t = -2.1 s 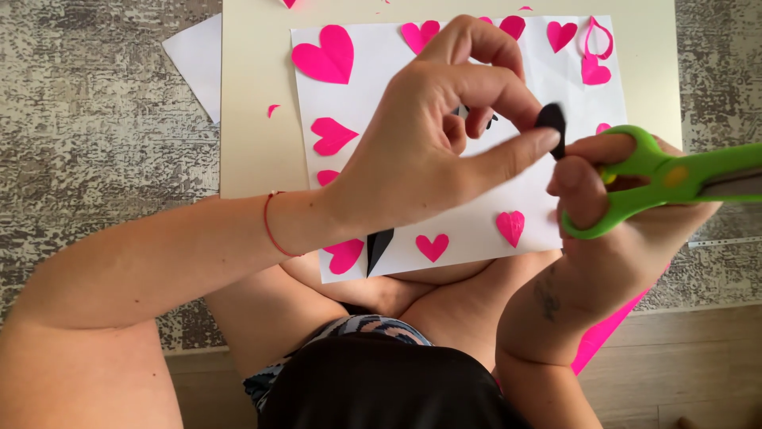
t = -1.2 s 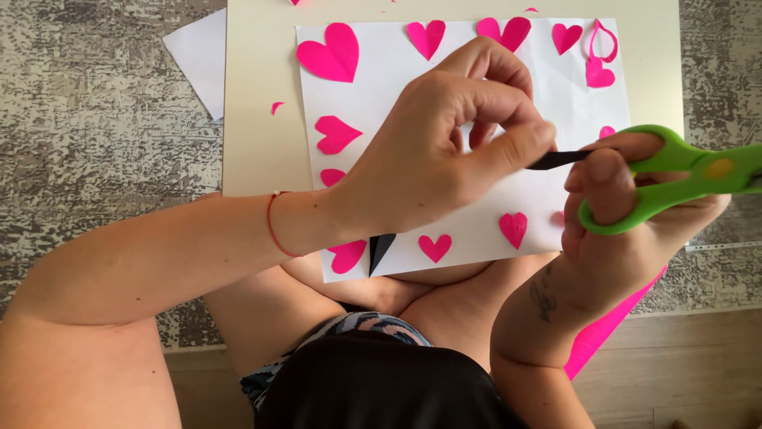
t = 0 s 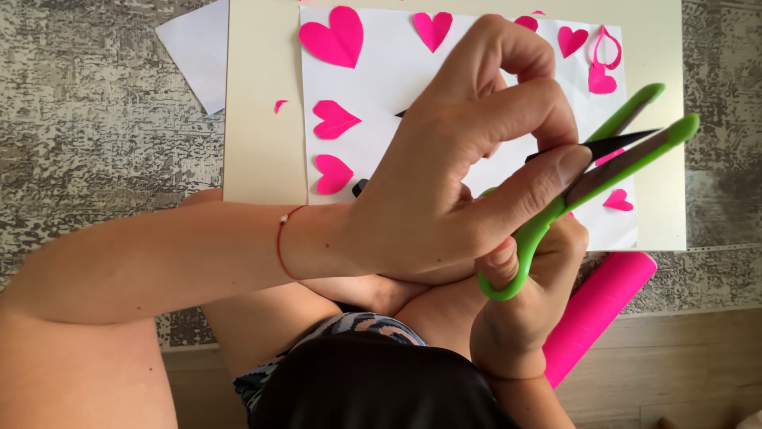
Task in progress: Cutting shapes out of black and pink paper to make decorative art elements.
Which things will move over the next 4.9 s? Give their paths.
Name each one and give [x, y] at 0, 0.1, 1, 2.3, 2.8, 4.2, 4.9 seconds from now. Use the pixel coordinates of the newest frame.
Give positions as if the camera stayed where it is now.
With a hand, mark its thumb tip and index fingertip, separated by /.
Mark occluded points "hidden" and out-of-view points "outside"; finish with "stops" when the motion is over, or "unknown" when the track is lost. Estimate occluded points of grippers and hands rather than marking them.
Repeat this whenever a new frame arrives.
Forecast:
green scissors: [555, 203] [586, 204] [697, 193] [552, 208] [546, 204] [544, 192] [657, 197]
folded black paper heart: [599, 145] [587, 143] [573, 135] [545, 110] [550, 108] [558, 109] [564, 160]
left hand: [575, 161]/[548, 167] [568, 161]/[543, 169] [567, 156]/[543, 155] [554, 146]/[537, 138] [562, 142]/[535, 138] [562, 130]/[549, 126] [550, 164]/[549, 159]
right hand: [502, 243]/[484, 238] [542, 243]/[515, 231] [599, 202]/[642, 195] [540, 272]/[506, 240] [535, 273]/[498, 247] [503, 244]/[488, 259] [555, 174]/[584, 182]

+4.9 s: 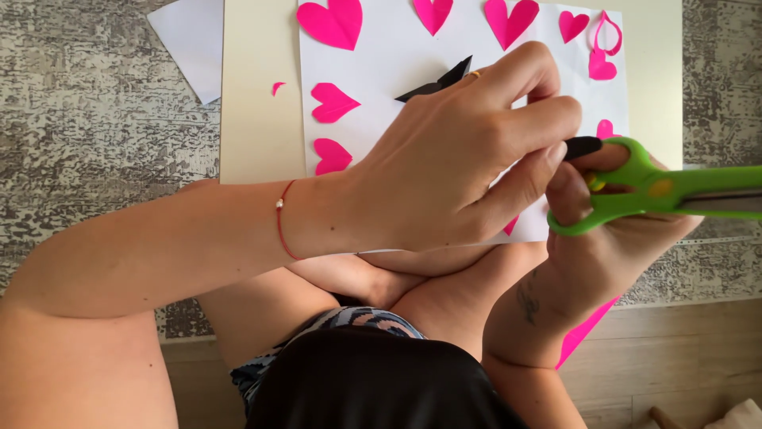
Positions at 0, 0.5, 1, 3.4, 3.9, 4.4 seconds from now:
green scissors: [661, 188] [654, 197] [712, 135] [527, 75] [670, 68] hidden
folded black paper heart: [579, 148] [558, 155] [573, 171] [490, 95] [558, 41] [558, 41]
folded black paper piece: [438, 81] [438, 81] [438, 81] hidden [505, 68] [555, 53]
left hand: [556, 154]/[554, 150] [548, 151]/[518, 170] [549, 179]/[537, 171] unknown
right hand: [557, 165]/[586, 173] [552, 174]/[585, 161] [608, 160]/[596, 159] [512, 103]/[518, 93] [634, 69]/[627, 77] unknown

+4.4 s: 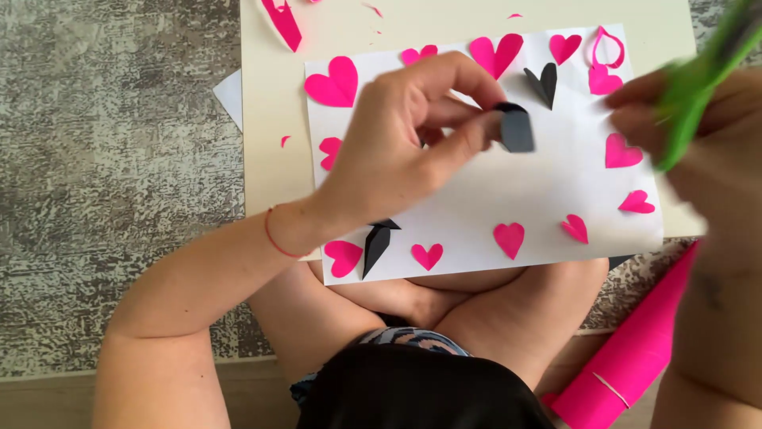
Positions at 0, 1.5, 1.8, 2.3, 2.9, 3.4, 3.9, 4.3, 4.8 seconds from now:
green scissors: hidden [636, 250] [530, 252] [531, 247] [535, 245] [539, 242] [526, 241] [517, 239] [512, 242]
folded black paper piece: [513, 127] [520, 159] [521, 199] [522, 183] [519, 181] [520, 180] [516, 177] [504, 179] [494, 176]
left hand: [499, 129]/[496, 120] [522, 179]/[504, 188] [530, 208]/[482, 226] [532, 204]/[488, 221] [527, 205]/[491, 221] [526, 203]/[491, 218] [518, 196]/[488, 211] [513, 184]/[482, 210] [511, 179]/[475, 204]

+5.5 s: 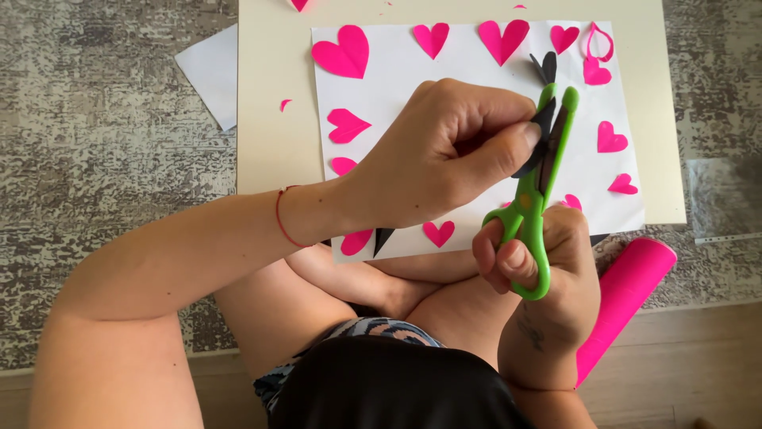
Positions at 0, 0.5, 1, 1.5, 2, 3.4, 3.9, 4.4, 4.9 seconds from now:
green scissors: [527, 201] [530, 192] [533, 165] [533, 147] [528, 136] [727, 113] [552, 178] [551, 175] [549, 186]
folded black paper piece: [539, 133] [539, 125] [534, 113] [530, 112] [521, 118] [553, 129] [564, 133] [564, 127] [559, 135]
left hand: [531, 136]/[495, 168] [531, 124]/[482, 155] [528, 105]/[481, 145] [526, 105]/[478, 142] [517, 103]/[472, 132] [546, 154]/[514, 186] [548, 141]/[521, 171] [548, 134]/[526, 164] [545, 142]/[500, 166]
right hand: [508, 250]/[487, 260] [509, 235]/[497, 255] [514, 199]/[510, 244] [514, 176]/[515, 225] [511, 163]/[516, 214] [650, 138]/[624, 148] [539, 228]/[491, 229] [539, 218]/[487, 230] [531, 233]/[498, 249]

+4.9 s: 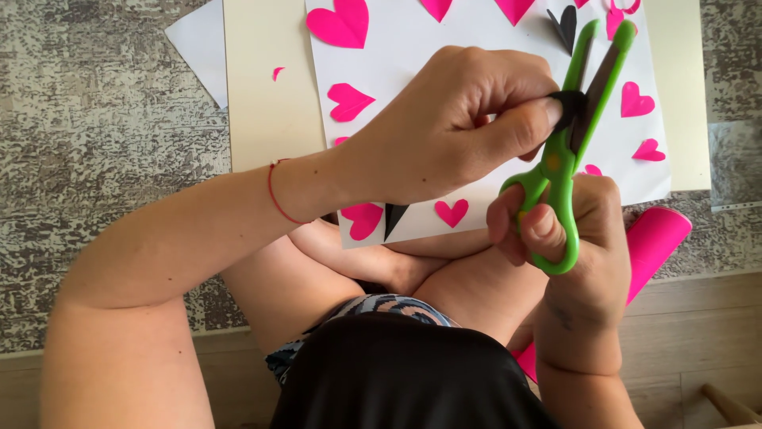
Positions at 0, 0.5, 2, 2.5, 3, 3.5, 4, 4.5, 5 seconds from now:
green scissors: [556, 162] [548, 181] [544, 181] [698, 150] [661, 99] [687, 75] [693, 97] [570, 167] [557, 163]
folded black paper piece: [568, 106] [551, 120] [546, 128] [550, 91] [555, 103] [542, 103] [545, 103] [540, 112] [538, 112]
left hand: [553, 113]/[504, 142] [541, 123]/[502, 158] [535, 126]/[489, 156] [529, 98]/[488, 132] [547, 103]/[512, 119] [547, 132]/[517, 115] [540, 122]/[515, 129] [539, 131]/[510, 161] [534, 126]/[514, 156]
right hand: [537, 211]/[501, 231] [532, 235]/[507, 240] [531, 234]/[508, 246] [629, 187]/[601, 177] [550, 126]/[568, 101] [580, 120]/[564, 104] [570, 115]/[570, 133] [567, 232]/[532, 207] [552, 221]/[533, 223]

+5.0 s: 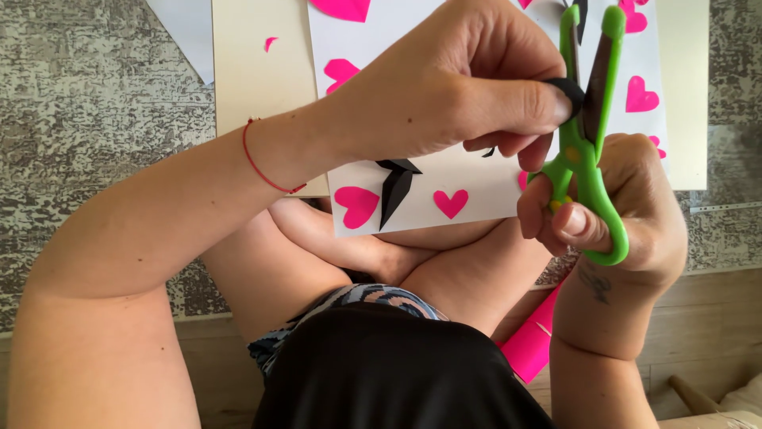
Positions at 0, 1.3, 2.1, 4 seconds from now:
green scissors: [575, 155] [565, 164] [685, 89] [734, 54]
folded black paper piece: [568, 95] [553, 104] [558, 118] [495, 35]
left hand: [560, 112]/[534, 145] [540, 121]/[520, 155] [549, 139]/[545, 110] [429, 57]/[447, 38]
right hand: [570, 217]/[541, 218] [560, 231]/[545, 237] [583, 124]/[579, 133] [714, 65]/[713, 55]

